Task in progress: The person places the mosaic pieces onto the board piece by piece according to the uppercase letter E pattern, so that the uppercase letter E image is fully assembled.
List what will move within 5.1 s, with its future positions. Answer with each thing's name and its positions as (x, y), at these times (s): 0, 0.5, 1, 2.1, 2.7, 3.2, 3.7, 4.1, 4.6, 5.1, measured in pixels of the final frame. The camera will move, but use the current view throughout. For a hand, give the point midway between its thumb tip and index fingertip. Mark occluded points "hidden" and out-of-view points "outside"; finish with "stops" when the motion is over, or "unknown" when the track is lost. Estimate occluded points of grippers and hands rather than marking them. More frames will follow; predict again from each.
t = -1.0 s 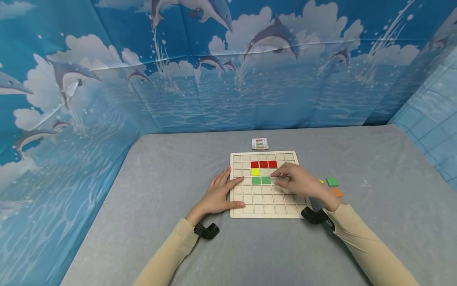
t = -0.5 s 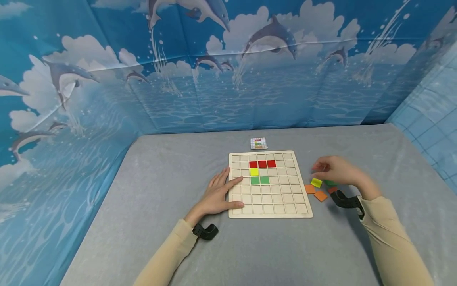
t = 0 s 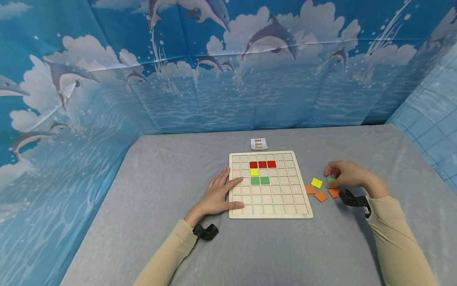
green square tile: (331, 180) (330, 175) (328, 170) (278, 179) (275, 181) stops
right hand: (331, 183) (333, 178) (331, 173) (288, 178) (284, 180) (284, 181) (284, 183) (291, 178) (314, 182) (323, 185)

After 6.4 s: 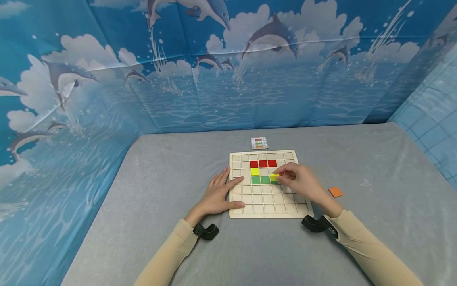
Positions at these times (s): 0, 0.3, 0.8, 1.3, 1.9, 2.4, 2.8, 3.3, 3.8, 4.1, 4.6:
yellow square tile: (274, 177) (264, 188) (257, 191) stops
orange square tile: (311, 189) (311, 189) (311, 189) (311, 189) (311, 189) (311, 189) (311, 189) (311, 190) (312, 188) (312, 186) (305, 177)
right hand: (283, 178) (272, 187) (267, 191) (265, 189) (266, 190) (285, 189) (313, 186) (317, 190) (317, 189) (316, 188) (310, 180)

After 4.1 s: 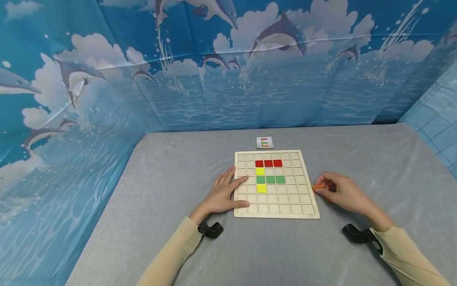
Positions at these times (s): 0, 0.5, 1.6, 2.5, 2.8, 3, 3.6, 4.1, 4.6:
orange square tile: (318, 187) (311, 178) (263, 195) (263, 198) stops
right hand: (322, 189) (316, 181) (269, 196) (268, 199) (269, 202) (272, 203) (312, 194) (333, 197) (332, 196)

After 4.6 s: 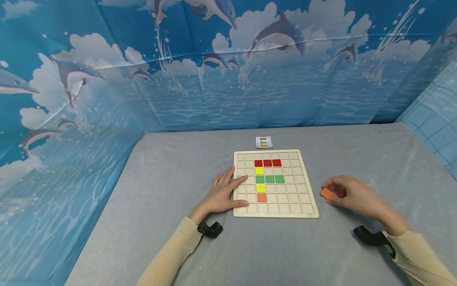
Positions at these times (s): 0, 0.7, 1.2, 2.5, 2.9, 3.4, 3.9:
orange square tile: (326, 193) (320, 185) (289, 192) (272, 198) stops
right hand: (331, 195) (321, 183) (296, 195) (281, 201) (282, 203) (310, 190) (334, 195)

